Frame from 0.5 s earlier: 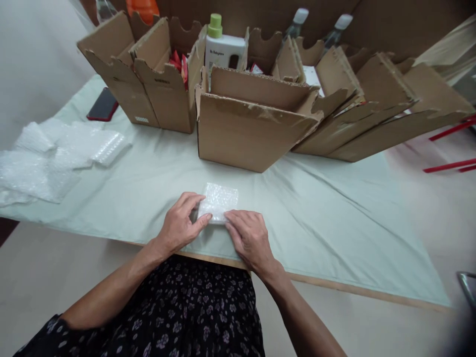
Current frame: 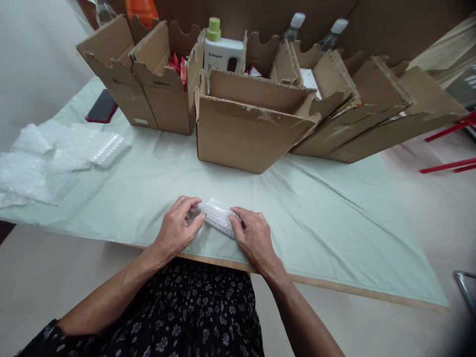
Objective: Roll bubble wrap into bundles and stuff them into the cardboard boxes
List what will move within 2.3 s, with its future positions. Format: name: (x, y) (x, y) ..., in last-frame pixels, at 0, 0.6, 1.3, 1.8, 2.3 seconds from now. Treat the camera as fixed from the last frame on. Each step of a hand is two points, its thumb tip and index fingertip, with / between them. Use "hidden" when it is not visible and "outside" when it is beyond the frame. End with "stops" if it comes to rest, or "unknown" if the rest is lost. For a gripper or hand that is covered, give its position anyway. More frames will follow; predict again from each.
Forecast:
small clear bubble wrap bundle: (219, 216) (227, 222) (235, 244) (237, 232) (238, 213)
left hand: (202, 213)/(203, 204) (227, 235)/(226, 222) (240, 246)/(241, 236) unknown
right hand: (231, 215)/(227, 209) (240, 218)/(234, 221) (242, 220)/(240, 223) (242, 228)/(243, 231) (243, 209)/(242, 214)

